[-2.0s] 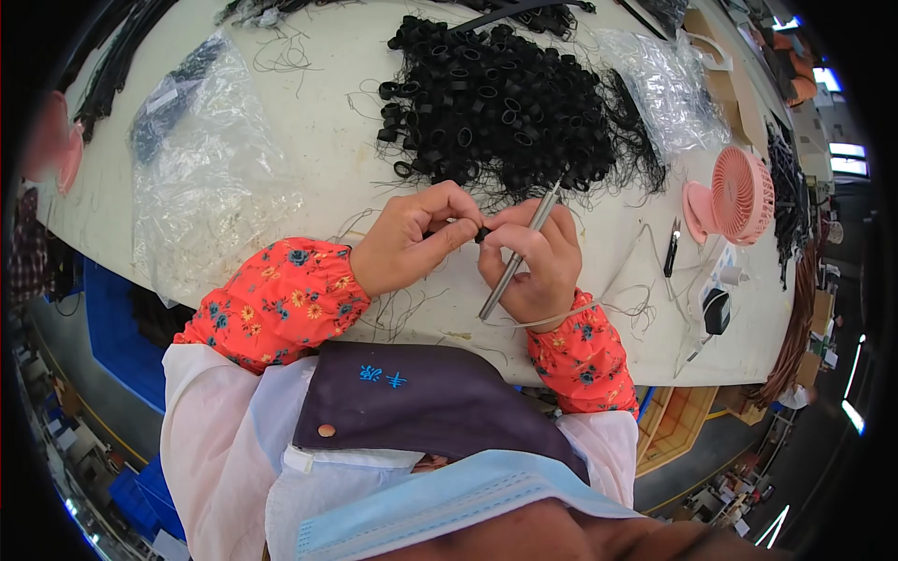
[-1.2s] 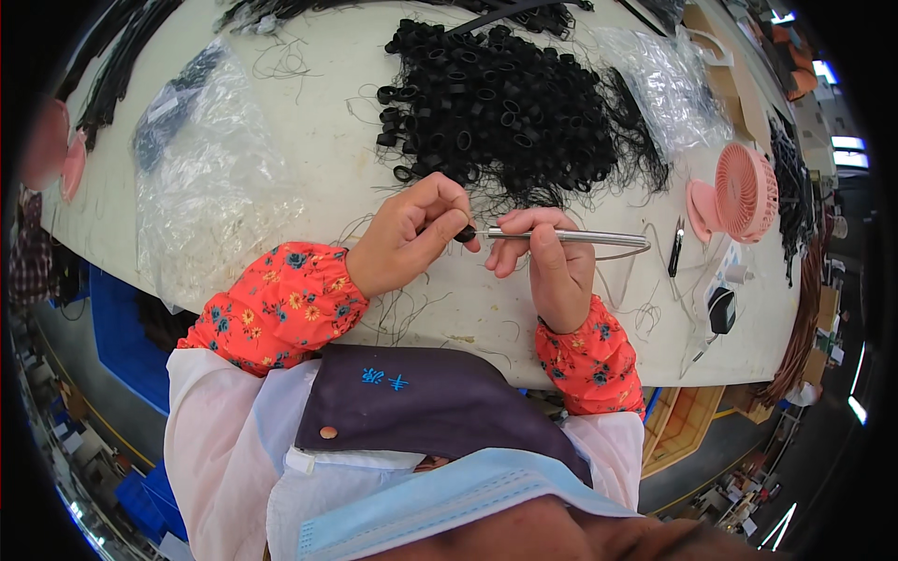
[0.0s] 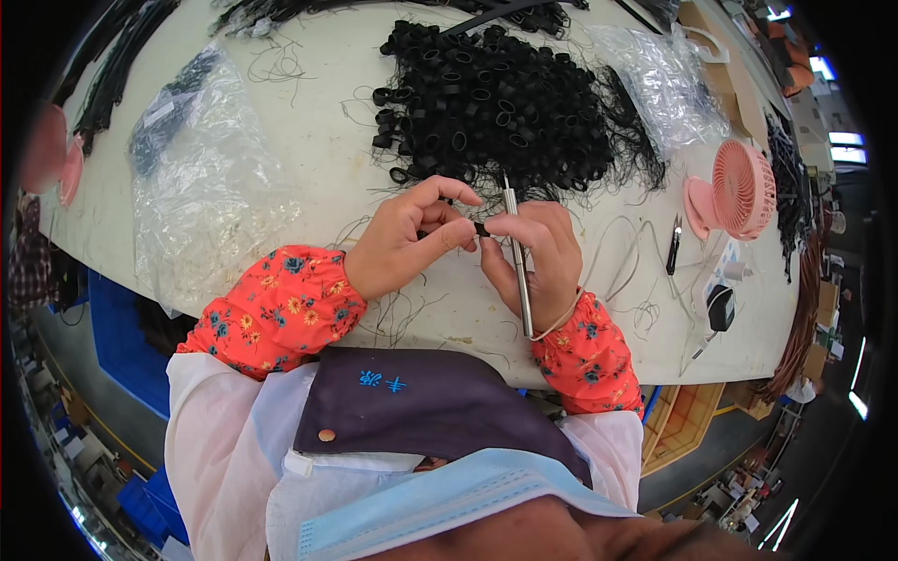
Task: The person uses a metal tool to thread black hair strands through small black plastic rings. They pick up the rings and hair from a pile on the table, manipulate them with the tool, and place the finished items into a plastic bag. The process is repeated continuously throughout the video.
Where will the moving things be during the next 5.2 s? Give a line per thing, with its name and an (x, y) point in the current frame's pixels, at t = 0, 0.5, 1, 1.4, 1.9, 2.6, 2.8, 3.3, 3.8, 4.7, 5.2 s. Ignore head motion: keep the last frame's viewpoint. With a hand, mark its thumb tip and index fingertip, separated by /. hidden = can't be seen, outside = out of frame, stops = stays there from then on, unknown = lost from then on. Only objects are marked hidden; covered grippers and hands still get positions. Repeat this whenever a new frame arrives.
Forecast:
silver pen-shaped metal tool: (519, 259) (514, 259) (556, 234) (554, 235) (510, 259) (533, 245) (532, 244) (562, 238) (571, 240) (523, 256) (573, 243)
small black ring: (480, 229) (472, 236) (461, 238) (462, 240) (464, 237) (477, 223) (475, 222) (467, 213) (469, 218) (481, 235) (469, 214)
left hand: (465, 223)/(473, 209) (463, 227)/(464, 226) (456, 223)/(457, 221) (456, 225)/(457, 223) (456, 218)/(458, 213) (470, 233)/(459, 229) (464, 231)/(463, 219) (457, 213)/(455, 214) (459, 225)/(456, 223) (468, 229)/(469, 235) (458, 220)/(456, 217)
right hand: (493, 239)/(498, 224) (486, 246)/(493, 229) (531, 228)/(503, 224) (527, 229)/(497, 227) (476, 247)/(486, 224) (487, 239)/(503, 207) (493, 235)/(505, 202) (529, 227)/(506, 219) (530, 227)/(515, 212) (481, 250)/(495, 227) (547, 233)/(520, 224)

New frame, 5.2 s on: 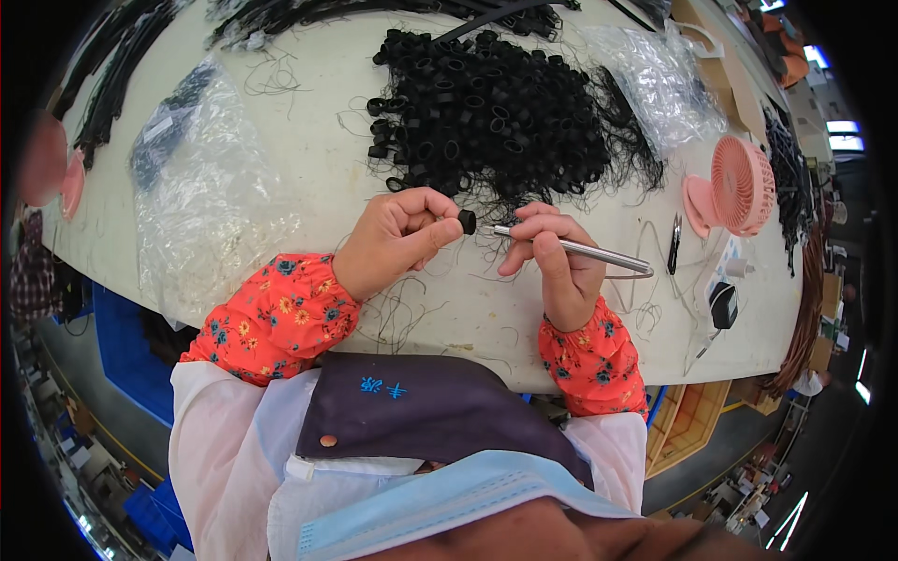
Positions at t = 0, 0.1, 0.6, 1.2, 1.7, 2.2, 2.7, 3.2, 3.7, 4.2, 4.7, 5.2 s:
silver pen-shaped metal tool: (571, 247) (568, 246) (564, 246) (550, 239) (542, 246) (541, 243) (549, 242) (532, 252) (531, 247) (560, 237) (566, 229) (568, 232)
small black ring: (467, 222) (467, 222) (469, 227) (507, 219) hidden hidden hidden (476, 241) (479, 230) hidden hidden hidden
clear plastic bag with white label: (210, 184) (210, 184) (210, 184) (210, 184) (210, 184) (210, 184) (210, 184) (210, 184) (210, 184) (210, 184) (210, 184) (198, 156)
left hand: (456, 227)/(454, 225) (457, 228)/(454, 225) (459, 231)/(456, 232) (443, 210)/(452, 194) (434, 196)/(451, 222) (426, 222)/(432, 205) (434, 233)/(438, 214) (469, 233)/(474, 232) (471, 244)/(484, 227) (414, 188)/(436, 174) (322, 295)/(347, 288) (216, 157)/(212, 136)
right hand: (544, 238)/(517, 230) (540, 238)/(514, 230) (538, 240)/(512, 230) (510, 229)/(521, 210) (510, 239)/(515, 220) (513, 231)/(512, 213) (522, 228)/(523, 210) (486, 250)/(499, 225) (489, 241)/(501, 219) (529, 219)/(530, 209) (544, 213)/(533, 197) (548, 214)/(538, 198)

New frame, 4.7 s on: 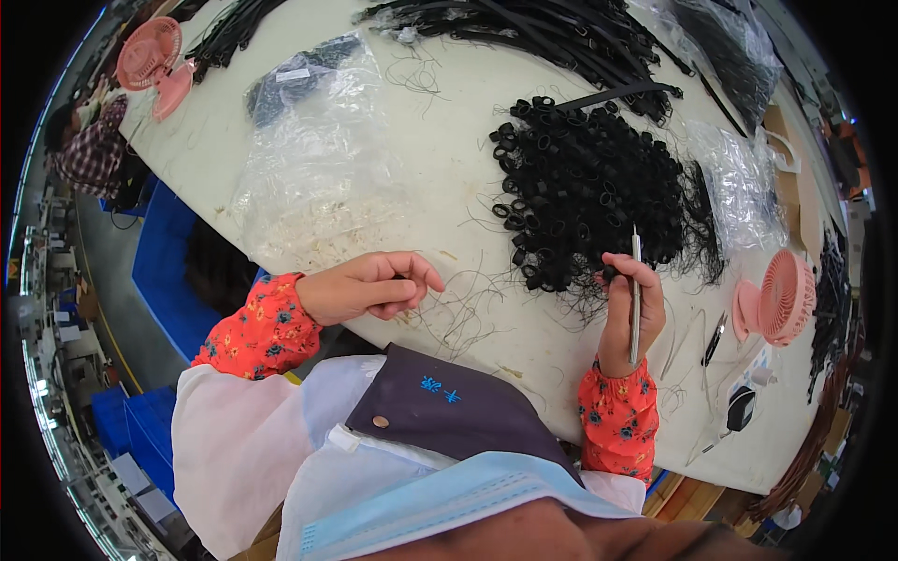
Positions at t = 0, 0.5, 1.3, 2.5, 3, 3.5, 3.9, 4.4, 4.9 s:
silver pen-shaped metal tool: (636, 296) (637, 299) (633, 298) (627, 296) (600, 303) (590, 297) (609, 298) (598, 293) (627, 323)
clear plastic bag with white label: (317, 157) (321, 116) (297, 108) stops
left hand: (413, 282)/(436, 285) (338, 124)/(340, 103) (326, 172)/(338, 158) (584, 258)/(585, 256) (554, 269)/(558, 263) (543, 270)/(547, 268) (535, 247)/(549, 234) (543, 259)/(549, 254) (590, 280)/(620, 261)
right hand: (622, 277)/(618, 261) (624, 279)/(621, 262) (615, 278)/(614, 262) (613, 273)/(620, 267) (570, 285)/(580, 276) (563, 283)/(573, 270) (584, 278)/(594, 266) (577, 279)/(591, 264) (655, 322)/(635, 302)

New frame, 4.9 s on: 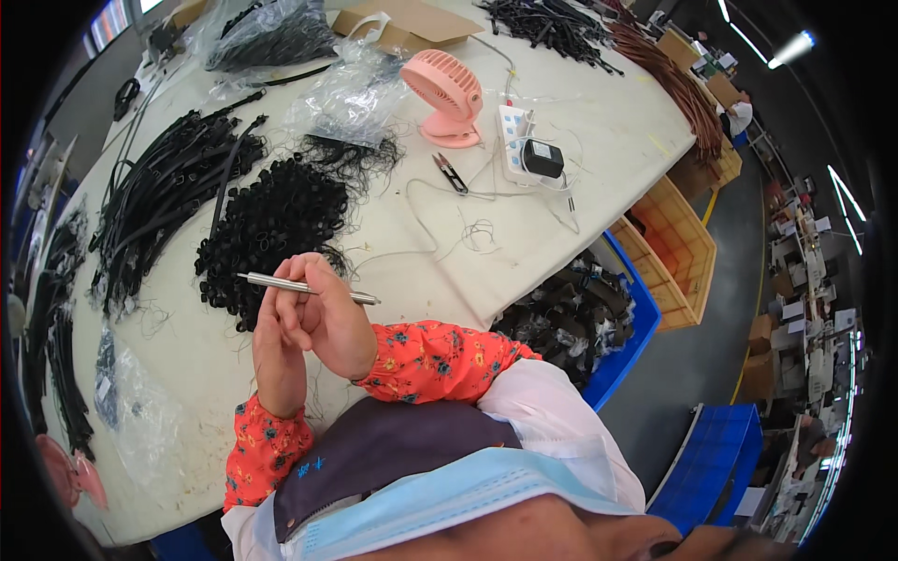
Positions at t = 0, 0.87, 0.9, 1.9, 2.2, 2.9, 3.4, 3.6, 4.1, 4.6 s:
silver pen-shaped metal tool: (309, 288) (382, 291) (409, 264) (359, 280) (289, 315) (314, 283) (320, 279) (317, 295) (325, 280) (324, 289)
small black ring: hidden hidden hidden hidden hidden (293, 322) (296, 310) (296, 316) (298, 300) (301, 307)
left hand: (261, 306)/(285, 267) (341, 335)/(346, 317) (341, 338)/(347, 319) (333, 335)/(335, 312) (284, 316)/(294, 304) (294, 329)/(296, 309) (302, 323)/(292, 314) (304, 327)/(295, 321) (279, 315)/(275, 303) (298, 323)/(295, 301)
right hand: (319, 262)/(296, 275) (394, 316)/(390, 316) (415, 281)/(409, 281) (368, 294)/(369, 285) (316, 331)/(304, 318) (305, 295)/(289, 281) (306, 296)/(293, 281) (307, 314)/(287, 298) (313, 301)/(296, 285) (313, 302)/(294, 293)

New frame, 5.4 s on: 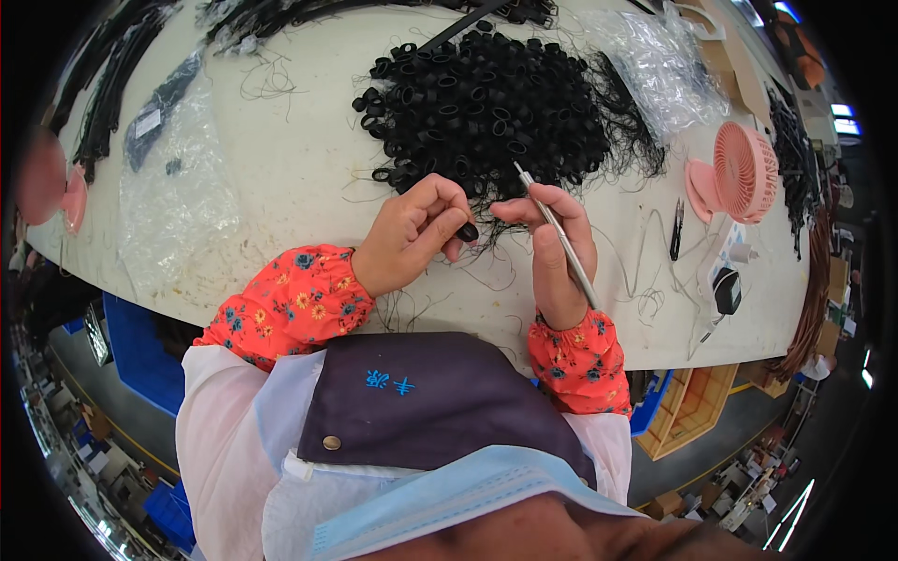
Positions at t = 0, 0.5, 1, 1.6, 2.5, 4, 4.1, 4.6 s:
silver pen-shaped metal tool: (560, 238) (558, 235) (559, 235) (526, 253) (567, 238) (529, 260) (532, 261) (521, 264)
small black ring: (467, 231) (466, 235) (468, 237) (483, 233) (467, 232) (491, 234) (492, 233) (483, 236)
left hand: (458, 214)/(461, 211) (460, 216)/(462, 215) (460, 216)/(462, 215) (464, 219)/(471, 204) (459, 216)/(462, 214) (474, 232)/(481, 227) (479, 226)/(484, 224) (481, 215)/(477, 216)
right hand: (546, 227)/(527, 195) (546, 229)/(506, 220) (542, 230)/(505, 221) (487, 242)/(503, 217) (539, 231)/(516, 214) (498, 242)/(504, 224) stops

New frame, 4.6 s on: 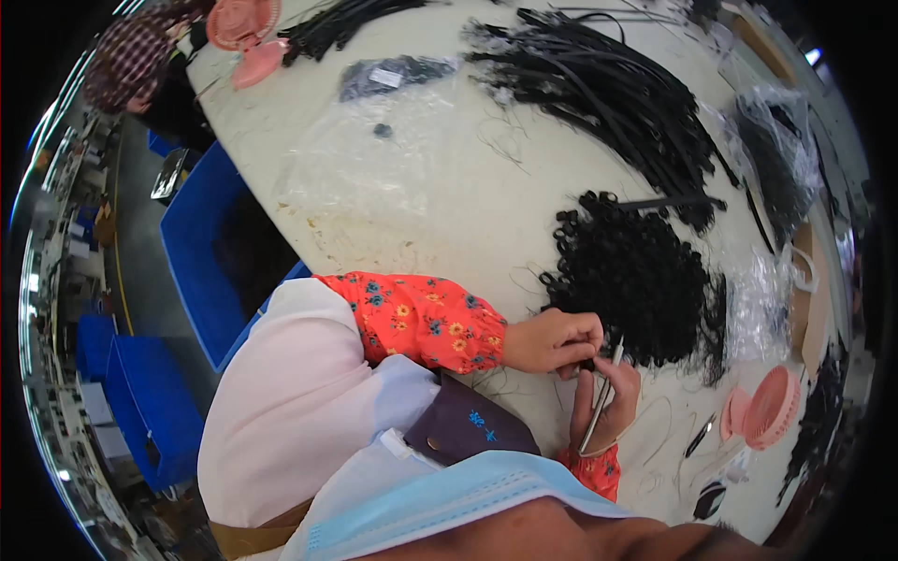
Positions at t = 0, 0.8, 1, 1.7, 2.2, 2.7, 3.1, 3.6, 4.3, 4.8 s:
silver pen-shaped metal tool: (600, 398) (634, 393) (633, 391) (600, 392) (611, 395) (630, 396) (639, 396) (605, 385) (608, 395) (627, 391)
small black ring: (586, 365) (572, 358) (571, 358) (584, 359) (591, 357) (589, 341) (587, 346) (587, 360) (589, 361) (591, 343)
left hand: (593, 350)/(589, 348) (577, 342)/(576, 341) (577, 343)/(575, 341) (583, 341)/(583, 338) (580, 361)/(576, 356) (581, 338)/(580, 337) (579, 344)/(578, 341) (574, 355)/(579, 351) (579, 358)/(573, 363) (583, 342)/(579, 343)
right hand: (589, 374)/(604, 363) (623, 380)/(605, 365) (623, 378)/(603, 364) (583, 370)/(606, 359) (588, 369)/(609, 363) (623, 375)/(623, 358) (631, 382)/(618, 366) (582, 369)/(604, 353) (583, 373)/(605, 365) (618, 374)/(624, 355)

